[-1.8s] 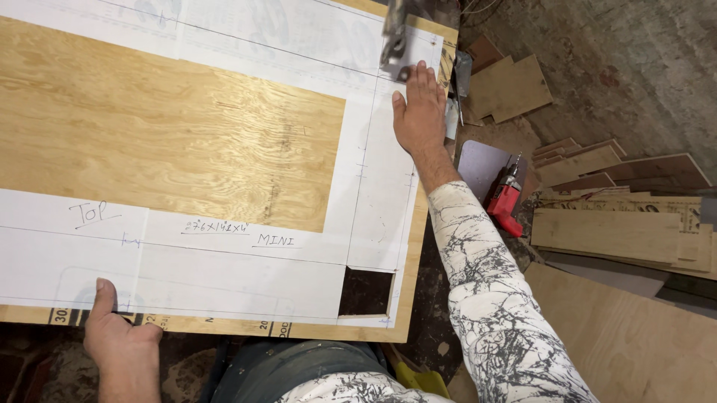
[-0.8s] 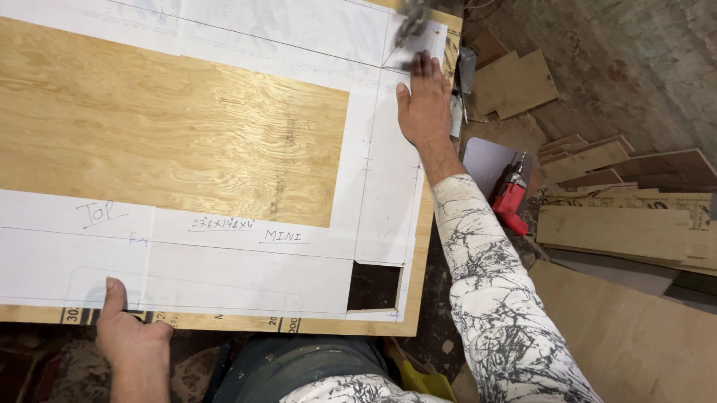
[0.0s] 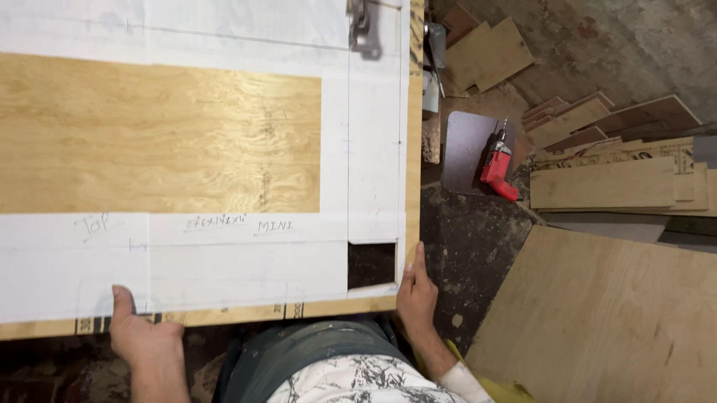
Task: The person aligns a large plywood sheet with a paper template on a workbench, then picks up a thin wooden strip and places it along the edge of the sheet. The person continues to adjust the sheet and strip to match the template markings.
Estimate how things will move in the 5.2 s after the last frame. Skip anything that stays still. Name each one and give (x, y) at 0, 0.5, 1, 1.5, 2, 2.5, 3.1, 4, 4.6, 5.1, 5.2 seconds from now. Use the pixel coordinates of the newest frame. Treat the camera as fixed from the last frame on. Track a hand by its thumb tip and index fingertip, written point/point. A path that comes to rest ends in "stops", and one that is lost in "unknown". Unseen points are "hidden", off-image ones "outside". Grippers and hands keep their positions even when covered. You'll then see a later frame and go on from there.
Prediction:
plywood sheet with paper template: (151, 139) (147, 141) (150, 143) (146, 138) (144, 138) (142, 140) (141, 134) (134, 131) (117, 128) stops
left hand: (118, 286)/(126, 284) (116, 293)/(127, 289) (114, 291)/(125, 285) (113, 293)/(124, 288) (110, 290)/(119, 286) (107, 292)/(118, 285) (105, 286)/(115, 282) (103, 286)/(113, 281) (99, 289)/(111, 281) (99, 285)/(109, 274) (100, 285)/(110, 275)
right hand: (409, 268)/(422, 244) (405, 262)/(416, 240) (403, 265)/(416, 242) (405, 262)/(417, 239) (402, 259)/(414, 237) (400, 259)/(413, 236) (402, 259)/(414, 236) (401, 255)/(414, 231) (398, 244)/(411, 221) stops

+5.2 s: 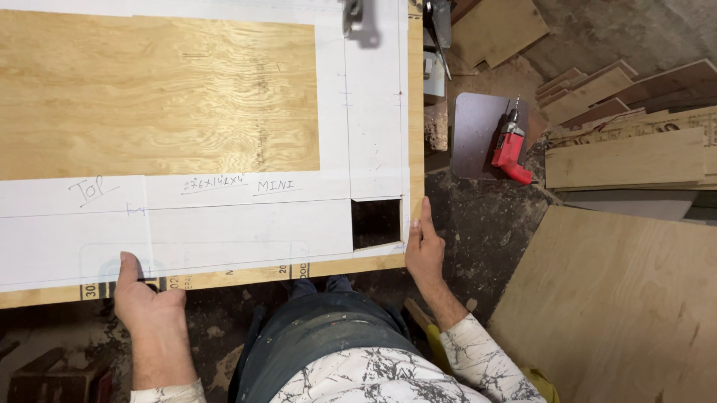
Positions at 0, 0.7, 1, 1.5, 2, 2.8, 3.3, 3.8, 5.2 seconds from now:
plywood sheet with paper template: (141, 96) (145, 89) (146, 87) (144, 88) (143, 84) (141, 79) (139, 75) (138, 71) (138, 62)
left hand: (124, 252)/(133, 245) (124, 246)/(134, 239) (123, 243)/(132, 236) (122, 243)/(133, 235) (121, 241)/(132, 235) (120, 235)/(130, 228) (121, 231)/(131, 223) (121, 229)/(130, 221) (115, 214)/(125, 205)
right hand: (415, 222)/(427, 198) (414, 218)/(427, 194) (414, 217)/(427, 194) (413, 215)/(426, 191) (413, 211)/(425, 187) (413, 205)/(427, 181) (414, 200)/(427, 176) (415, 196)/(428, 172) (412, 184)/(425, 160)

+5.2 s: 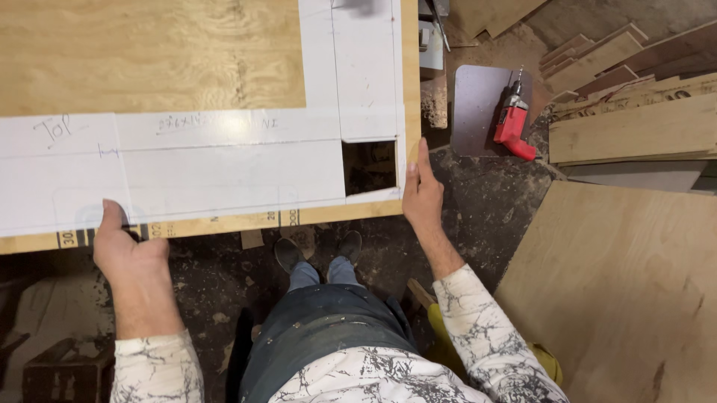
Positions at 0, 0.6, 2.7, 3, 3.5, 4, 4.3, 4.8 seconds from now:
plywood sheet with paper template: (114, 38) (115, 109) (145, 75) (153, 82) (152, 85) (157, 80) (161, 88) (151, 68)
left hand: (105, 201)/(116, 192) (67, 280)/(90, 268) (91, 223)/(122, 218) (98, 228)/(118, 233) (101, 231)/(118, 234) (103, 229)/(119, 231) (105, 232)/(123, 235) (103, 233)/(121, 237)
right hand: (411, 163)/(425, 137) (407, 260)/(423, 234) outside outside outside outside outside (431, 89)/(428, 99)

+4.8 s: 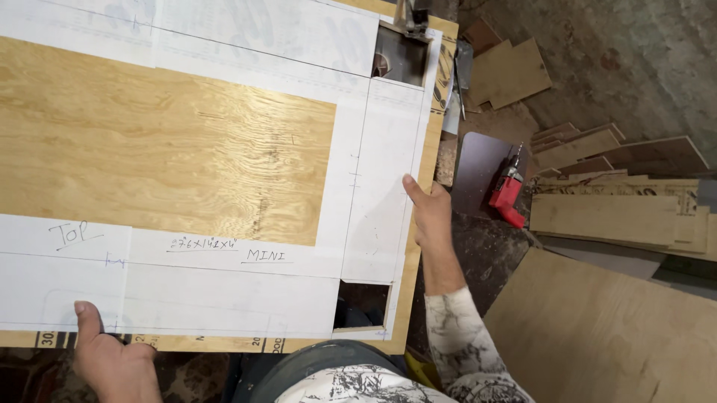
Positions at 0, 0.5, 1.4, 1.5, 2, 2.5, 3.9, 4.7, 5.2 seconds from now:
plywood sheet with paper template: (143, 150) (142, 150) (130, 147) (130, 180) (322, 267) (444, 329) (318, 307) (418, 271) (401, 258)
left hand: (79, 304)/(96, 299) (77, 313)/(109, 291) (72, 316)/(103, 287) (103, 332)/(137, 305) (298, 302)/(310, 309) (178, 330)/(184, 328) (160, 315)/(167, 303) (293, 242)/(289, 216) (430, 309)/(443, 257)
right hand: (410, 177)/(407, 180) (421, 179)/(414, 185) (460, 196)/(449, 195) (482, 217)/(472, 213) (578, 368)/(586, 368) (397, 312)/(419, 313) (399, 300)/(398, 294) (384, 258)/(385, 255) (317, 249)/(318, 244)

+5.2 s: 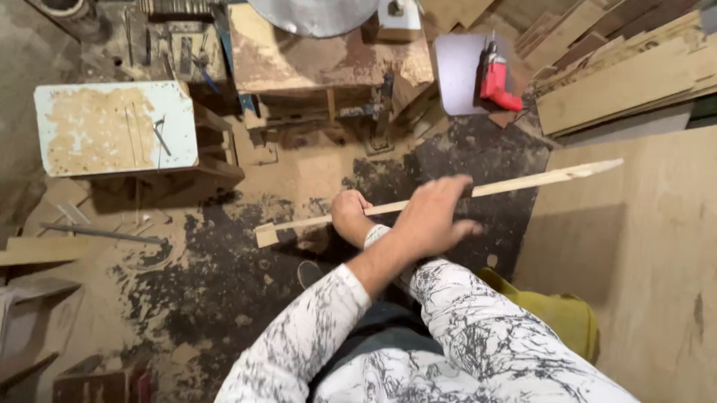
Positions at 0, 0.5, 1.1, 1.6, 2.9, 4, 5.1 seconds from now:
plywood sheet with paper template: (431, 204) (409, 218) (322, 233) (326, 285) (301, 255) (302, 225) (284, 177)
left hand: (472, 230)/(467, 178) (385, 235)/(394, 218) (207, 268)/(207, 264) (215, 346)/(218, 337) (340, 226)/(332, 203) (371, 195)/(341, 193) (213, 185)/(185, 197)
right hand: (350, 224)/(350, 219) (347, 275)/(347, 269) (416, 213)/(412, 186) (445, 286)/(434, 276) (386, 208)/(386, 194) (429, 176)/(425, 184) (398, 137)/(389, 143)

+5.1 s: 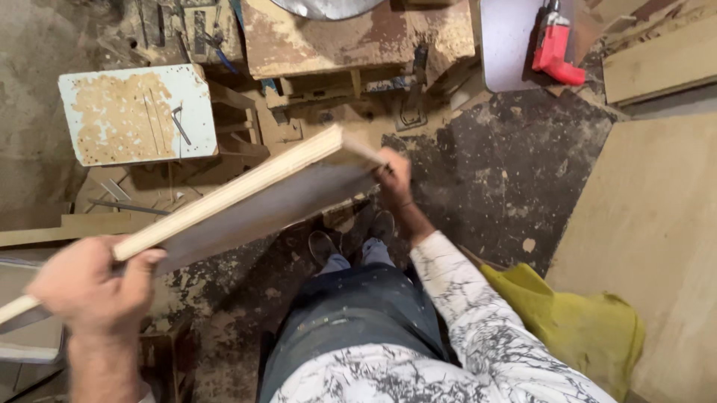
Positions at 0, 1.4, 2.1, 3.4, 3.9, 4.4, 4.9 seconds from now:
plywood sheet with paper template: (241, 218) (452, 170) (439, 144) (425, 143) (424, 141) (421, 143) (427, 146)
left hand: (150, 241)/(125, 252) (215, 41)/(224, 73) outside outside outside outside outside
right hand: (377, 167)/(374, 167) outside outside outside outside outside outside

